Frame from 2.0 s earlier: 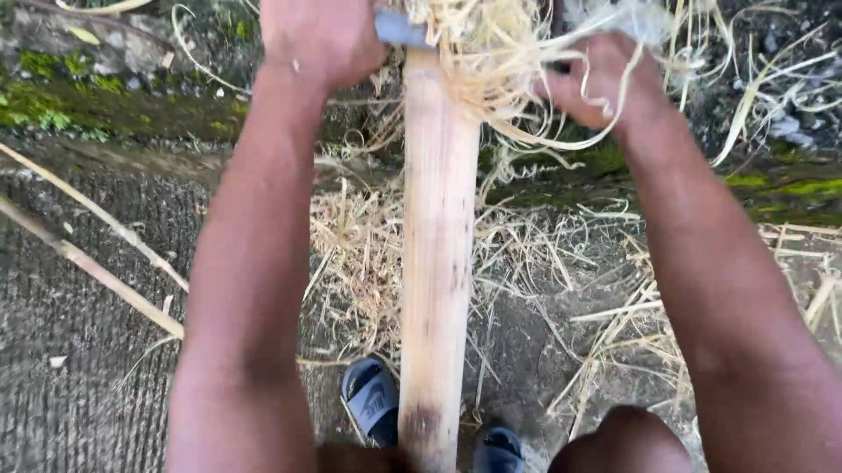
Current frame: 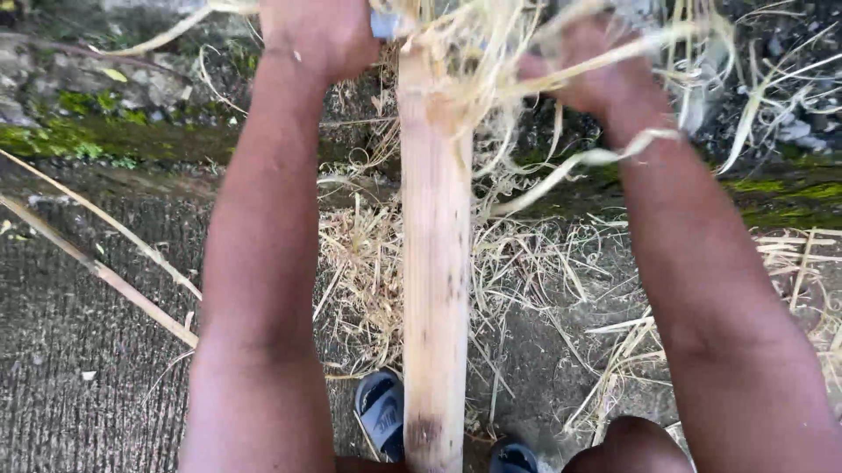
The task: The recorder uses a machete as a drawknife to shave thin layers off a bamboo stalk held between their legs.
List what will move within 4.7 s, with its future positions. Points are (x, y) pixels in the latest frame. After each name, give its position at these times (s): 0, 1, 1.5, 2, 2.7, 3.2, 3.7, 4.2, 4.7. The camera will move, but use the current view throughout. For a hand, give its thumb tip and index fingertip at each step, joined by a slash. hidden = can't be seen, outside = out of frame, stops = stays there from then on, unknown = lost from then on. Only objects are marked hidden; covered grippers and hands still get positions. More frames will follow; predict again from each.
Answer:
machete with black handle: (401, 26) (436, 158) (447, 369) (445, 214) (438, 377) (452, 197) (446, 295) (453, 192) (429, 193)
partly shaved bamboo stalk: (435, 158) (435, 158) (435, 158) (435, 158) (435, 158) (435, 158) (435, 158) (435, 158) (419, 232)
right hand: (513, 71)/(545, 57) (504, 200)/(537, 208) (483, 375)/(509, 373) (486, 250)/(507, 228) (468, 402)/(477, 400) (486, 242)/(512, 223) (479, 315)/(498, 323) (479, 233)/(499, 217) (473, 249)/(486, 277)

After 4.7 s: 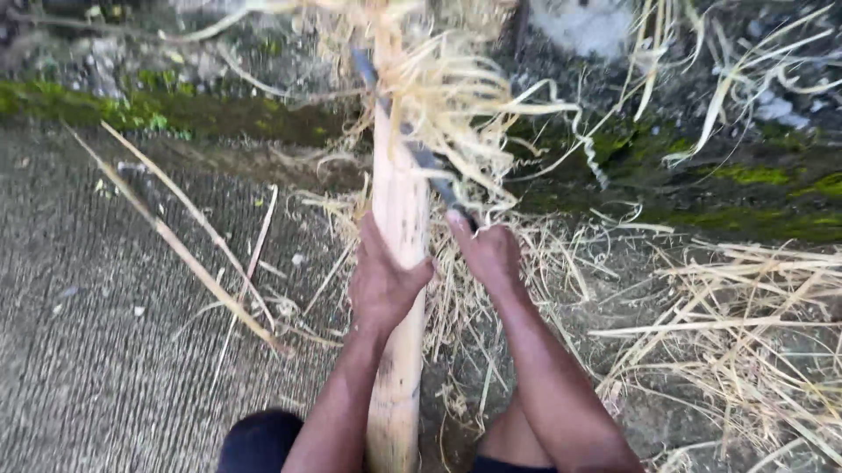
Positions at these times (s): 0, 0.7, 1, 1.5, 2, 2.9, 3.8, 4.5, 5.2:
machete with black handle: (421, 155) (388, 269) (388, 235) (397, 315) (395, 318) (423, 154) (403, 134) (426, 184) (420, 236)
partly shaved bamboo stalk: (399, 177) (408, 206) stops
left hand: (434, 258)/(362, 201) (424, 322)/(392, 264) (395, 324)/(363, 268) (331, 288)/(321, 297) (331, 296)/(324, 303) (353, 126)/(330, 138) (323, 128)/(323, 129) (350, 177)/(342, 180) (349, 214)/(336, 221)
right hand: (456, 207)/(472, 240) (432, 297)/(456, 279) (437, 275)/(470, 275) (445, 343)/(485, 336) (450, 341)/(491, 337) (482, 167)/(511, 178) (444, 161)/(493, 172) (470, 212)/(512, 201) (459, 254)/(508, 247)

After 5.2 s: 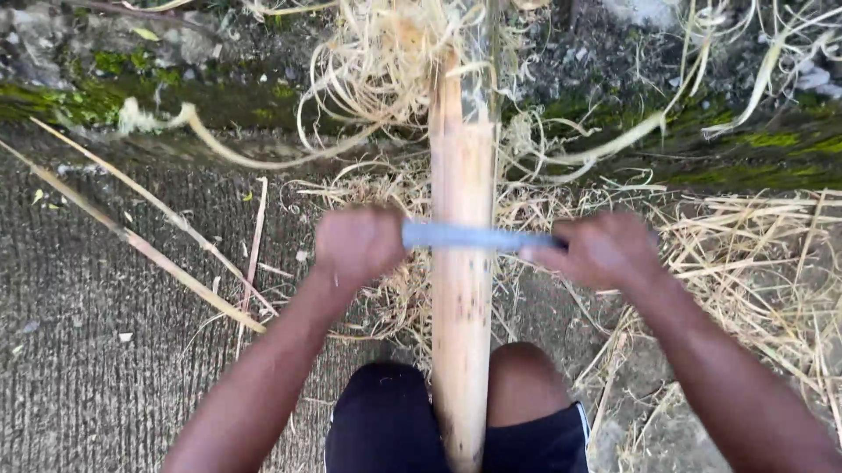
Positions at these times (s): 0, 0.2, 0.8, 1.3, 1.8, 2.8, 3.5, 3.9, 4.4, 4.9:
machete with black handle: (476, 238) (469, 69) (460, 277) (467, 166) (465, 315) (470, 309) (465, 309) (461, 287) (463, 175) (470, 366)
left hand: (396, 222)/(381, 231) (385, 95)/(365, 98) (382, 274)/(371, 274) (387, 168)/(371, 175) (386, 307)/(375, 311) (398, 300)/(391, 306) (414, 299)/(405, 305) (412, 291)/(401, 299) (407, 156)/(385, 173) (415, 360)/(401, 362)
right hand: (524, 254)/(560, 238) (516, 112)/(566, 115) (502, 289)/(551, 275) (509, 187)/(567, 185) (508, 336)/(551, 318) (514, 326)/(550, 320) (509, 314)/(534, 304) (508, 307)/(534, 305) (508, 205)/(537, 213) (513, 371)/(545, 353)

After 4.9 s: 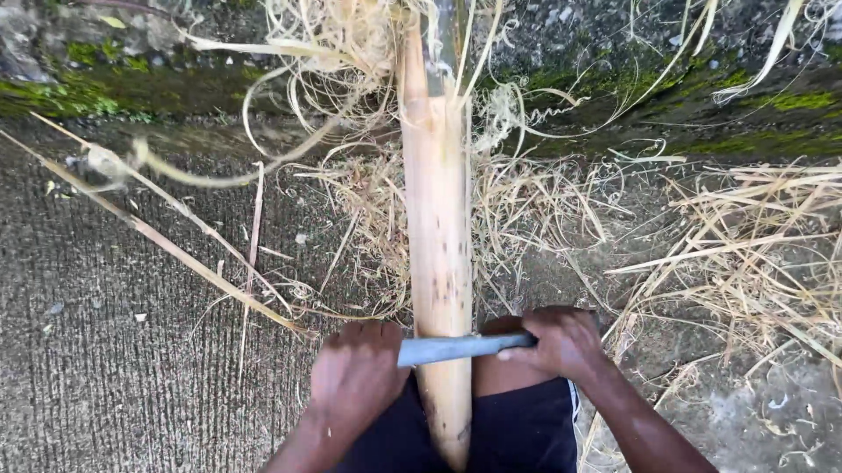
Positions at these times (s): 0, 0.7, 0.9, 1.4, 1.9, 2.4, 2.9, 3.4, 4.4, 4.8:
machete with black handle: (454, 348) (442, 213) (451, 336) (448, 316) (449, 196) (445, 120) (445, 124) outside (454, 225) (455, 165)
left hand: (394, 342)/(380, 344) (383, 198)/(368, 204) (393, 339)/(382, 344) (386, 318)/(373, 315) (390, 186)/(366, 206) (377, 117)/(358, 130) (366, 130)/(360, 122) outside (382, 217)/(375, 220) (373, 148)/(359, 157)
right hand: (501, 353)/(538, 335) (493, 232)/(523, 232) (492, 328)/(521, 310) (491, 315)/(509, 294) (494, 222)/(518, 206) (498, 157)/(527, 159) (501, 147)/(551, 142) outside (513, 244)/(542, 228) (511, 187)/(543, 176)

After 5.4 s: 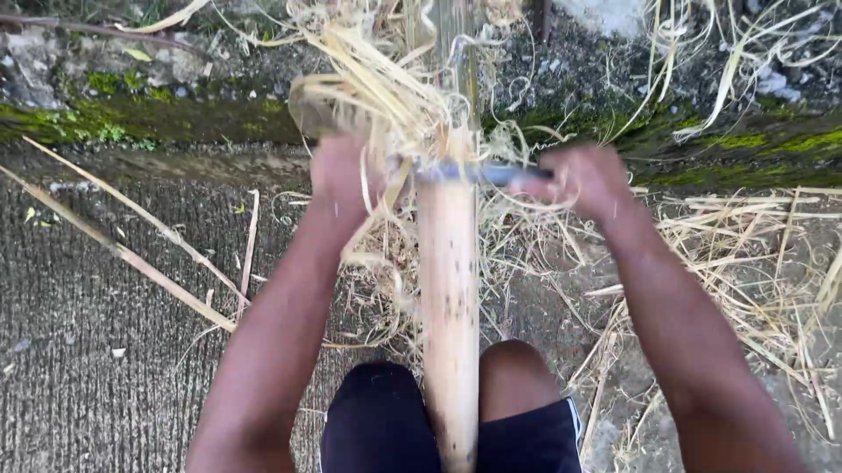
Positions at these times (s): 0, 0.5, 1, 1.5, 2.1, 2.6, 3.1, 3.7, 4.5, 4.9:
machete with black handle: (467, 173) (463, 273) (463, 85) (433, 91) (443, 264) (580, 279) (533, 267) (695, 384) (495, 275) (488, 312)
bunch of bamboo shavings: (391, 263) (391, 263) (391, 263) (391, 263) (391, 263) (391, 263) (391, 263) (391, 263) (382, 260) (360, 269)
left hand: (382, 176)/(371, 168) (393, 272)/(378, 265) (357, 63)/(355, 63) (348, 85)/(349, 91) (380, 287)/(362, 256) (299, 249)/(251, 241) (252, 296)/(202, 311) (294, 285)/(252, 274) (328, 261)/(289, 263) (322, 263)/(290, 264)
right hand: (512, 200)/(546, 191) (503, 275)/(544, 270) (493, 110)/(543, 111) (476, 117)/(520, 118) (488, 275)/(527, 258) (587, 329)/(593, 339) (530, 308)/(529, 304) (653, 398)/(668, 401) (497, 314)/(505, 300) (495, 325)/(490, 300)

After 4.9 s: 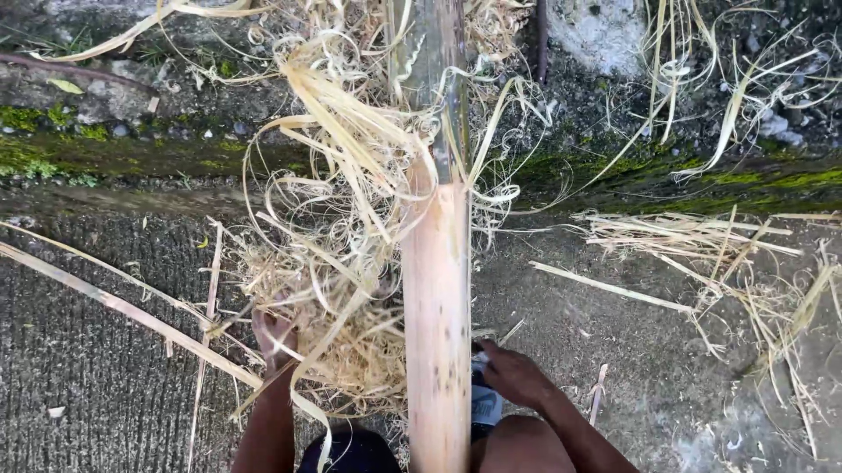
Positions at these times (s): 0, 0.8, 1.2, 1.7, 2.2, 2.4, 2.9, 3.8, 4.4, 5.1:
machete with black handle: (476, 355) (391, 312) (626, 324) (526, 293) (516, 284) (513, 277) (517, 281) (552, 314) (594, 237) (461, 270)
bunch of bamboo shavings: (335, 322) (249, 266) (29, 275) (97, 113) (287, 118) (301, 101) (297, 142) (312, 157) stops
left hand: (295, 299)/(260, 300) (243, 287)/(252, 283) outside (119, 117)/(61, 78) (275, 131)/(252, 71) (273, 120)/(265, 60) (398, 121)/(389, 89) (312, 267)/(278, 232) (468, 375)/(416, 307) (368, 280)/(362, 243)
right hand: (483, 370)/(477, 342) (481, 363)/(476, 344) (636, 383)/(648, 380) (481, 353)/(479, 356) (471, 350)/(453, 357) (464, 350)/(436, 351) (442, 396)/(416, 392) (485, 354)/(476, 357) (575, 345)/(586, 355) (552, 277)/(556, 269)

